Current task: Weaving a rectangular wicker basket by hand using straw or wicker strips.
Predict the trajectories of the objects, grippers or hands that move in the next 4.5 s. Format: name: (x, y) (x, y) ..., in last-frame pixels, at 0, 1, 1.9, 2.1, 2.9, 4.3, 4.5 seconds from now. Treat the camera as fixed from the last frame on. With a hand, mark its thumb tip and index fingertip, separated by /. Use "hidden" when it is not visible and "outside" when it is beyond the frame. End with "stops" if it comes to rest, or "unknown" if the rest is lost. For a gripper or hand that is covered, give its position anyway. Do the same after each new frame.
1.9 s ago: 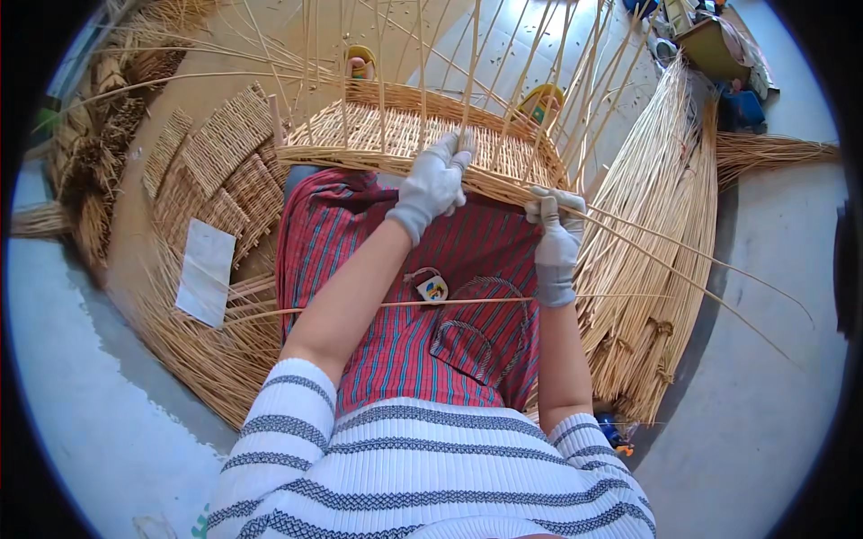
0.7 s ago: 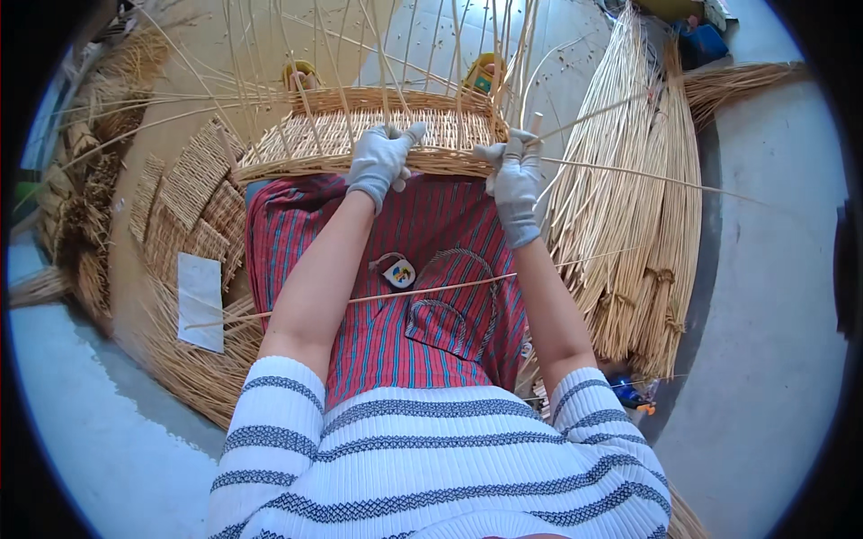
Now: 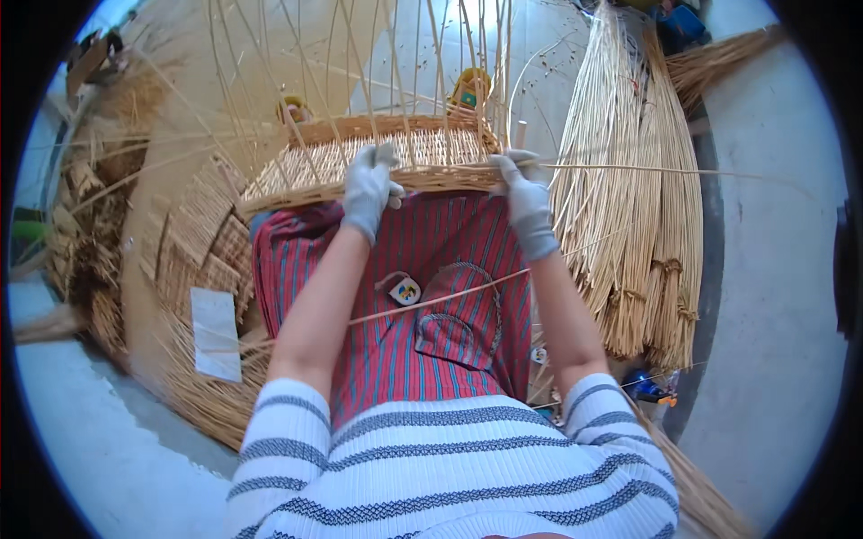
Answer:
rectangular wicker basket: (375, 162) (370, 164) (365, 163) (378, 156) (368, 164) (385, 96) (382, 102)
long wicker strip: (553, 166) (483, 54) (433, 28) (567, 151) (561, 161) hidden hidden
left hand: (390, 147)/(389, 152) (458, 145)/(456, 157) (451, 145)/(455, 162) (466, 144)/(455, 153) (441, 195)/(452, 150) (355, 92)/(369, 73) (357, 103)/(365, 77)
right hand: (512, 160)/(515, 157) (473, 124)/(487, 91) (439, 67)/(439, 53) (554, 131)/(568, 124) (491, 154)/(493, 150) (427, 103)/(438, 68) (426, 112)/(436, 77)

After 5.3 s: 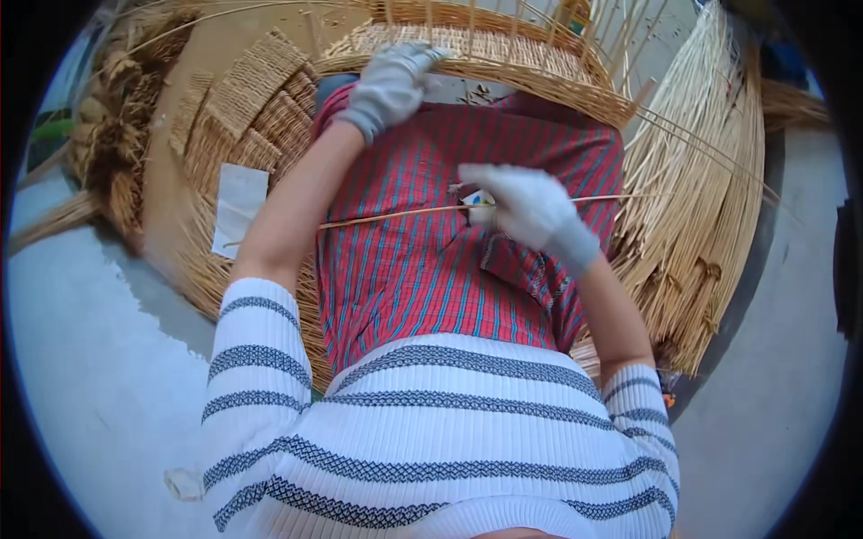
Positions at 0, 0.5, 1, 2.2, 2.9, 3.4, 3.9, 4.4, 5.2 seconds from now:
rectangular wicker basket: (472, 57) (496, 57) (496, 57) (482, 49) (507, 50) (485, 55) (509, 57) (504, 59) (547, 75)
long wicker strip: (438, 209) (525, 138) (538, 166) outside (677, 136) (683, 130) (711, 151) (673, 18) hidden
left hand: (439, 81)/(445, 53) (476, 157)/(488, 165) (455, 175)/(467, 184) (481, 49)/(483, 67) (513, 41)/(505, 20) (551, 79)/(541, 83) (546, 43)/(537, 21) (589, 80)/(585, 85) (544, 284)/(546, 285)
right hand: (480, 210)/(472, 180) (604, 183)/(607, 163) (587, 166)/(587, 152) outside (635, 109)/(645, 113) (661, 85)/(668, 74) (671, 123)/(684, 126) (652, 37)/(658, 30) (646, 81)/(639, 92)

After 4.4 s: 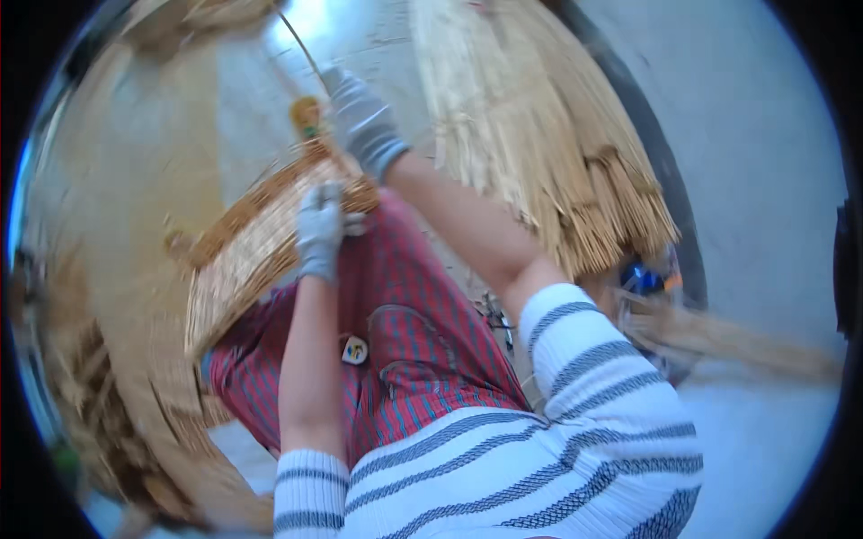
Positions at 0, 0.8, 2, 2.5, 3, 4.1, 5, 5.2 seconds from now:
rectangular wicker basket: (270, 240) (284, 230) (272, 232) stops
left hand: (331, 182)/(336, 185) (441, 362)/(447, 359) (442, 335)/(448, 337) (437, 330)/(442, 334) (441, 324)/(443, 331) unknown
right hand: (324, 97)/(324, 83) (356, 136)/(363, 148) (414, 232)/(413, 221) (544, 269)/(552, 259) (499, 273)/(509, 268) (536, 269)/(548, 257) (544, 302)/(540, 298) (546, 305)/(542, 298)

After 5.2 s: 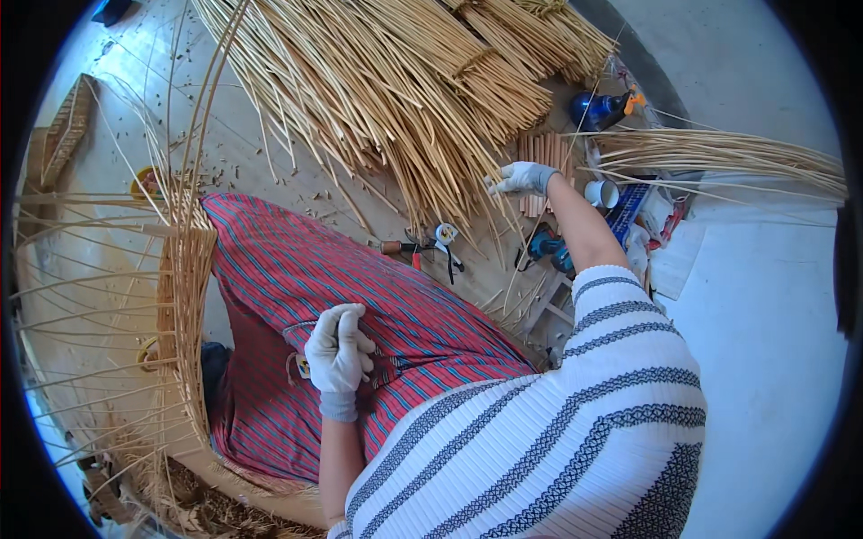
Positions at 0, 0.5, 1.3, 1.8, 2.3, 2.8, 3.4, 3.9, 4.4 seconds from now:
bunch of wicker strips: hidden hidden hidden hidden (464, 176) (479, 169) (446, 134) (416, 115) (405, 138)
right hand: (493, 192)/(486, 186) (501, 238)/(499, 222) (482, 212)/(490, 203) (448, 195)/(453, 193) (467, 227)/(462, 223) (481, 223)/(474, 228) (477, 185)/(458, 188) (427, 172)/(427, 167) (408, 165)/(406, 169)

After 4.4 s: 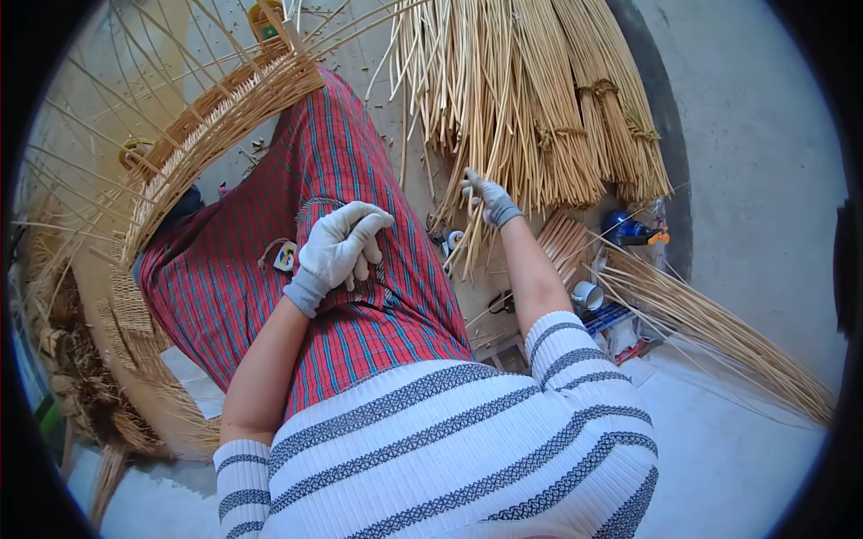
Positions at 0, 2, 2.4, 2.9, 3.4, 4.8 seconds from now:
rectangular wicker basket: (213, 135) (213, 135) (213, 135) (213, 135) (213, 135) (197, 157)
bunch of wicker strips: (479, 148) (357, 146) (287, 258) (348, 222) (271, 315) (271, 315)
long wicker strip: hidden hidden hidden hidden (193, 236) (298, 61)
left hand: (374, 220)/(386, 223) (345, 192)/(329, 158) (252, 367)/(243, 329) (188, 361)/(184, 352) (148, 330)/(155, 325) (189, 184)/(182, 168)
right hand: (468, 169)/(462, 171) (283, 280)/(285, 266) (307, 222)/(293, 200) (252, 314)/(224, 311) (213, 240)/(196, 236) (298, 64)/(298, 66)

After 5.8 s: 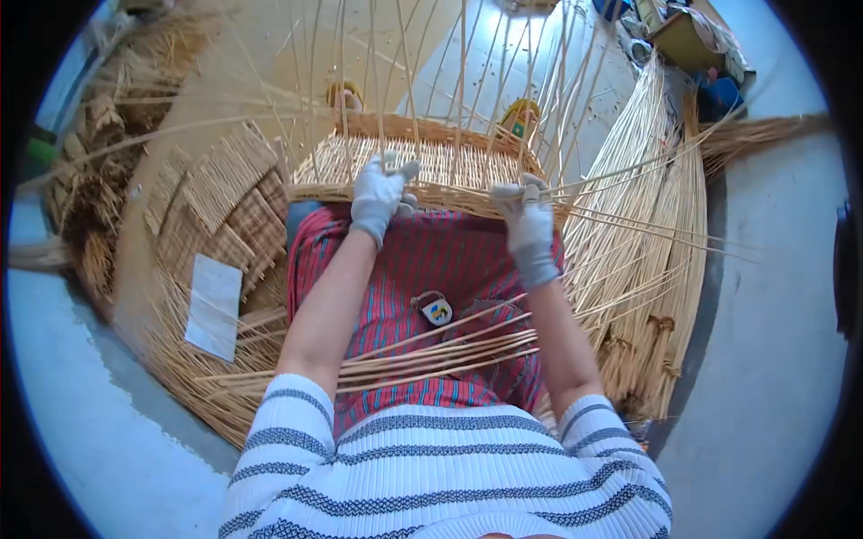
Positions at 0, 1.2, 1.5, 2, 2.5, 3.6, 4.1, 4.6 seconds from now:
rectangular wicker basket: (425, 168) (429, 175) (443, 173) (427, 176) (409, 183) (396, 171) (398, 163) (415, 169)
long wicker strip: (566, 189) (614, 222) (564, 61) (620, 213) hidden hidden hidden hidden
long wicker strip: hidden hidden hidden hidden (454, 247) (513, 220) (390, 22) (522, 174)
left hand: (404, 165)/(396, 158) (505, 194)/(500, 181) (515, 180)/(509, 197) (541, 174)/(519, 185) (347, 271)/(354, 262) (367, 165)/(362, 165) (378, 167)/(379, 171) (388, 162)/(369, 168)
right hand: (530, 191)/(529, 187) (583, 208)/(599, 206) (541, 116)/(548, 90) (607, 201)/(603, 196) (591, 248)/(597, 247) (494, 213)/(501, 208) (396, 73)/(397, 33) (476, 178)/(469, 175)

